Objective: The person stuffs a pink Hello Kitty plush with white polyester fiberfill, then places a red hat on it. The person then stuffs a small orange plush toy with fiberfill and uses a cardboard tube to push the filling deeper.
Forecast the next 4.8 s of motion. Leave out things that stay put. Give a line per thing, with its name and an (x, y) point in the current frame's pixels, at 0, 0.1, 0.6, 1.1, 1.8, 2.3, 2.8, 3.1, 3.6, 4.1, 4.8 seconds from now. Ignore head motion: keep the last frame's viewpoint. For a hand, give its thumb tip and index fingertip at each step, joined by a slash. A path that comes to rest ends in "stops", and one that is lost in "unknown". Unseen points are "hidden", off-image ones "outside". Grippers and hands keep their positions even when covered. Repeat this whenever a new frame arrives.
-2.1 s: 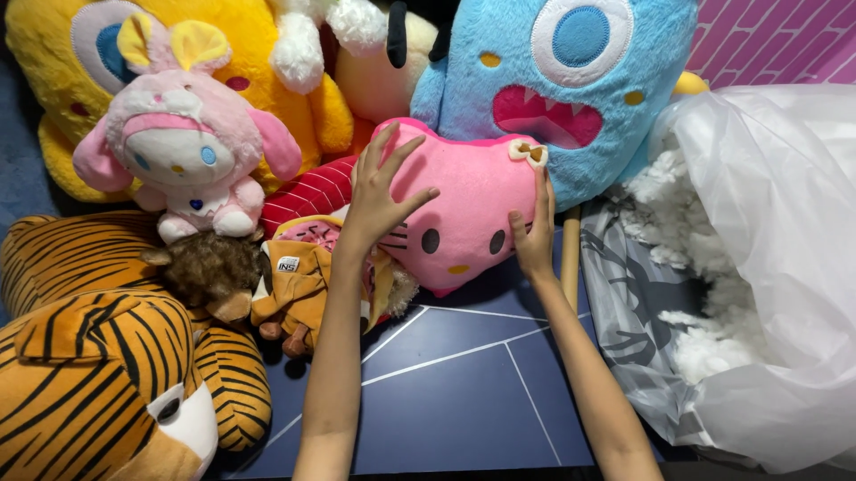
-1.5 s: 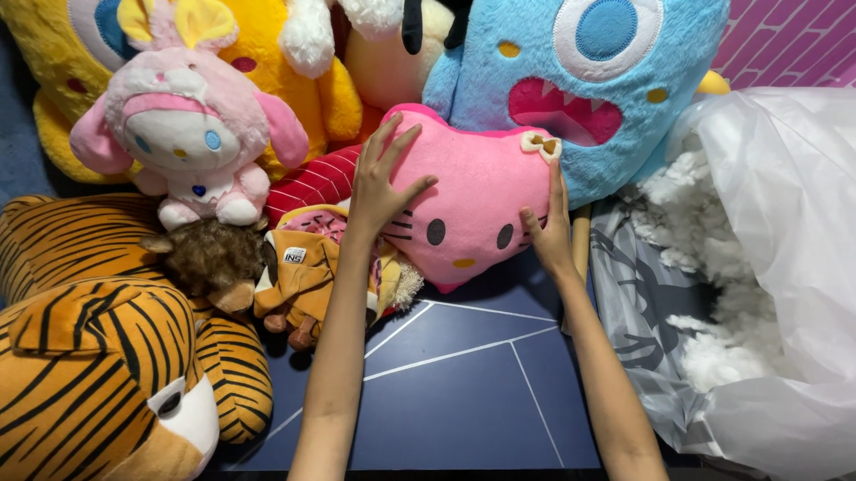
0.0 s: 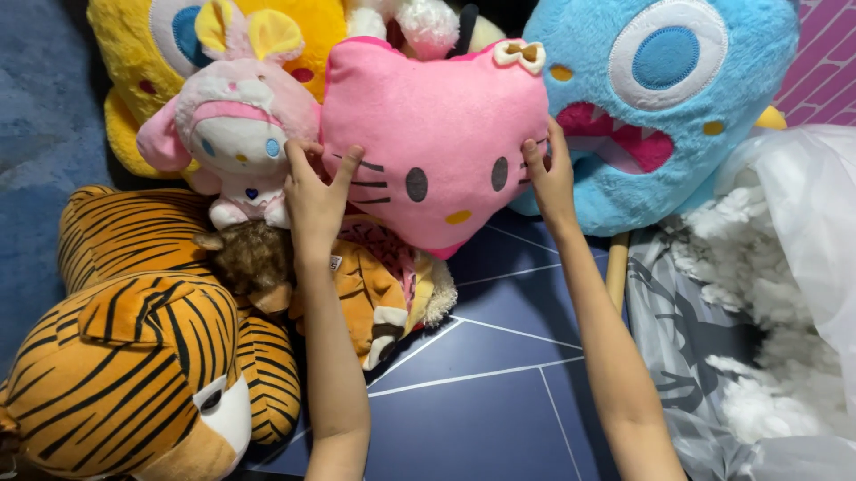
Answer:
pink Hello Kitty plush: (435, 140) (435, 140) (434, 142) (442, 141) (472, 176) (470, 144) (469, 142) (477, 164) (508, 205) (519, 225) (519, 221)
left hand: (359, 147)/(318, 153) (359, 149)/(323, 156) (408, 180)/(333, 112) (394, 156)/(321, 125) (386, 164)/(348, 141) (392, 197)/(350, 109) (389, 206)/(356, 114) (406, 233)/(361, 125) (448, 237)/(406, 146) (458, 220)/(437, 170) (477, 253)/(470, 168)
right hand: (529, 132)/(540, 104) (531, 130)/(539, 110) (543, 143)/(543, 132) (560, 179)/(577, 132) (574, 189)/(590, 145) (542, 199)/(572, 145) (545, 202)/(574, 145) (559, 206)/(575, 159) (583, 215)/(608, 148) (577, 235)/(578, 201) (549, 225)/(589, 165)

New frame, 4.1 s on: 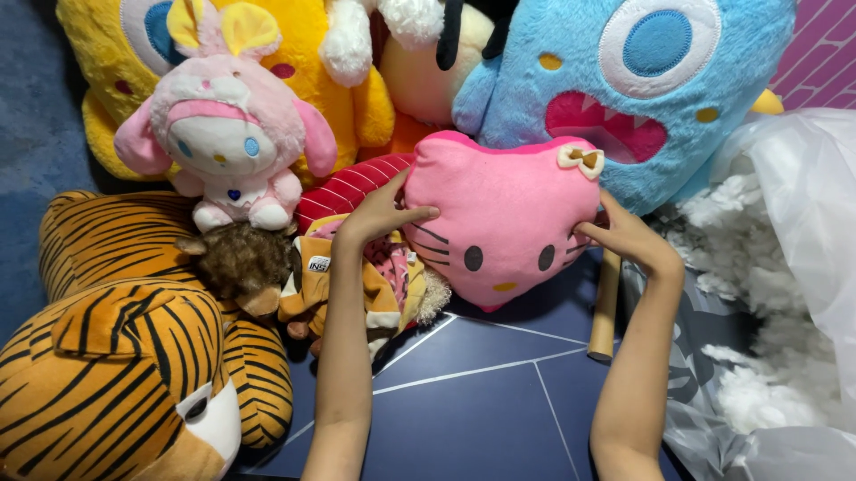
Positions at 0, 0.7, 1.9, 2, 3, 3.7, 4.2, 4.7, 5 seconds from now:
pink Hello Kitty plush: (503, 216) (500, 212) (483, 222) (490, 234) stops
small unstuffed orange plush: (328, 283) (328, 283) (328, 283) (328, 283) (328, 283) (325, 291) (375, 316) (498, 269) (522, 237)
left hand: (445, 212)/(423, 161) (465, 245)/(457, 158) (442, 238)/(446, 157) (433, 225)/(439, 160) (376, 217)/(379, 193) (327, 234)/(329, 215) (391, 233)/(381, 237) (425, 204)/(432, 188) (457, 187)/(477, 184)
right hand: (567, 224)/(568, 189) (538, 215)/(578, 151) (543, 216)/(588, 149) (555, 215)/(602, 154) (585, 210)/(610, 150) (460, 260)/(449, 245) (438, 276)/(431, 252) (575, 219)/(566, 206) (595, 191)/(612, 177)

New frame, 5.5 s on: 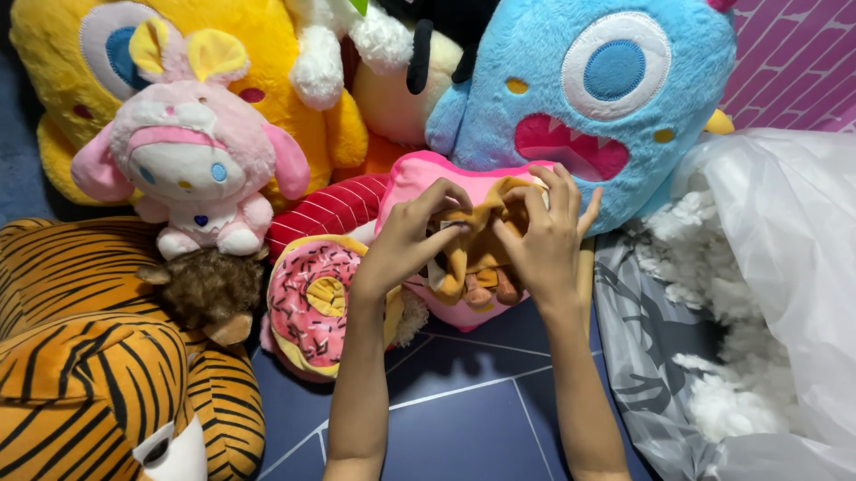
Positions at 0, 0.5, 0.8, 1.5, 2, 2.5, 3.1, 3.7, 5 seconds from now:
pink Hello Kitty plush: (468, 238) (468, 238) (468, 238) (468, 238) (468, 238) (468, 238) (468, 238) (468, 238) (469, 208)
small unstuffed orange plush: (481, 247) (473, 261) (469, 266) (493, 302) (507, 322) (512, 319) (503, 333) stops
pink sprinkled donut plush skin: (329, 302) (329, 302) (329, 302) (329, 302) (329, 302) (329, 302) (333, 271) (319, 298) (319, 317)
left hand: (467, 236)/(476, 205) (470, 235)/(474, 228) (474, 245)/(462, 238) (491, 285)/(495, 278) (485, 288)/(497, 257) (471, 315)/(479, 299) (334, 239)/(316, 210) (338, 281)/(306, 266) (419, 189)/(390, 183)
right hand: (499, 216)/(512, 203) (512, 232)/(516, 233) (506, 235)/(519, 240) (523, 267)/(545, 278) (512, 270)/(521, 279) (530, 283)/(526, 268) (421, 303)/(420, 281) (356, 285)/(360, 285) (562, 200)/(550, 200)

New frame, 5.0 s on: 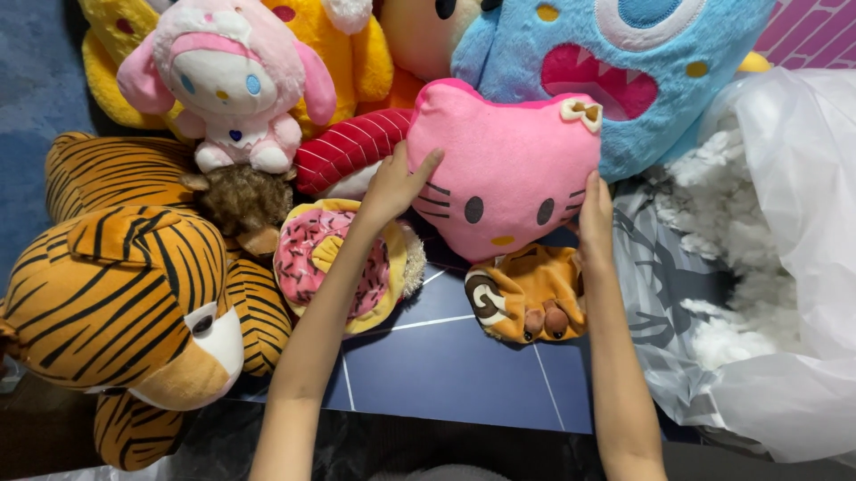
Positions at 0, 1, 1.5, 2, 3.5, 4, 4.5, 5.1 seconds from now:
pink Hello Kitty plush: (503, 168) (397, 92) (505, 161) (518, 182) (520, 180) (427, 158) stops
red and white sushi plush: (353, 154) (353, 154) (353, 154) (370, 158) (408, 59) (348, 42) (356, 59) (429, 37)
left hand: (445, 150)/(414, 144) (341, 136)/(275, 82) (440, 213)/(404, 130) (399, 169)/(389, 124) (385, 123)/(326, 65) (348, 120)/(257, 63) (357, 134)/(277, 82) (395, 56)/outside
right hand: (597, 169)/(584, 169) (511, 126)/(534, 86) (645, 138)/(624, 120) (586, 155)/(612, 139) (602, 175)/(609, 183) (508, 147)/(512, 152) (473, 158)/(511, 117) (471, 151)/(503, 107)

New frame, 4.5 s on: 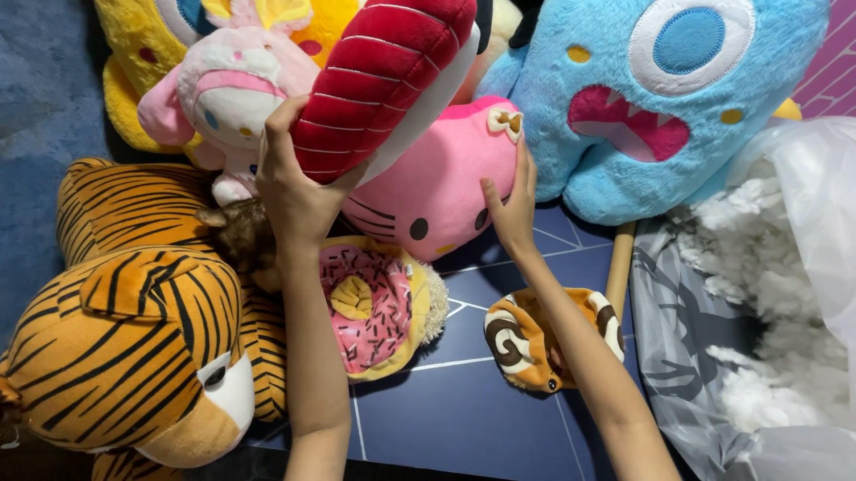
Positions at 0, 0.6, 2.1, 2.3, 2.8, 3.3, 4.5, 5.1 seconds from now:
small unstuffed orange plush: (551, 338) (551, 338) (551, 338) (551, 338) (566, 321) (542, 273) (548, 265) (558, 238)
red and white sushi plush: (388, 87) (454, 63) (432, 53) (436, 52) (448, 63) stops
left hand: (377, 152)/(304, 102) (414, 77)/outside (384, 99)/(368, 69) (385, 105)/(371, 72) (532, 332)/(537, 281) (492, 285)/(507, 264) (507, 252)/(497, 228) (499, 265)/(518, 253)
right hand: (485, 177)/(522, 138) (483, 170)/(515, 127) (605, 179)/(589, 170) (590, 224)/(586, 208) (572, 272)/(565, 246) (563, 266)/(584, 216) (592, 249)/(611, 245) (606, 266)/(597, 243)

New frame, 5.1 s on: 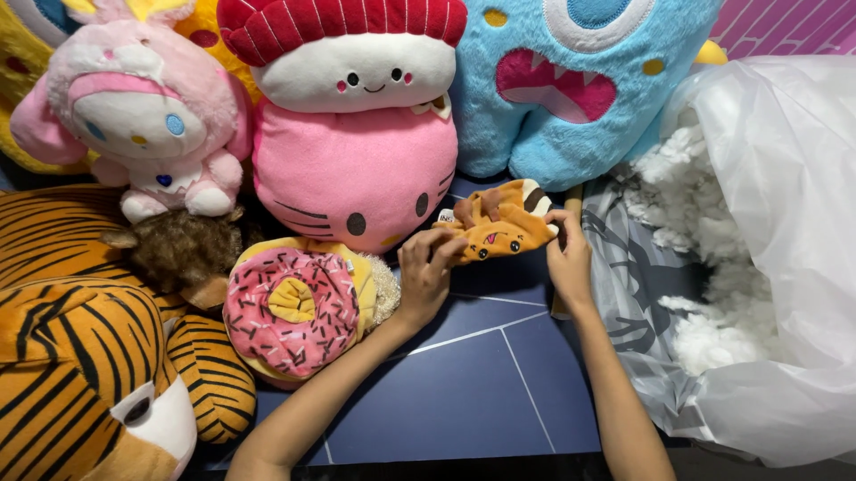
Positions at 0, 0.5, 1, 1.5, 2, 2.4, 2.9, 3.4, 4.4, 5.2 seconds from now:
small unstuffed orange plush: (495, 224) (485, 248) (496, 257) (493, 263) (495, 258) (490, 247) (503, 239) (503, 235) (509, 232) (513, 234)
left hand: (450, 255)/(466, 241) (465, 264)/(465, 254) (471, 278)/(467, 259) (461, 279)/(478, 261) (484, 288)/(491, 274) (483, 272)/(476, 255) (496, 240)/(496, 237) (497, 242)/(492, 233) (498, 241)/(490, 240) (497, 243)/(490, 242)
right hand: (557, 242)/(545, 220) (527, 248)/(523, 236) (512, 246)/(517, 249) (504, 274)/(521, 269) (514, 255)/(535, 262) (514, 259)/(505, 247) (512, 242)/(521, 244) (513, 241)/(522, 242) (525, 244)/(514, 233) (697, 134)/(724, 137)

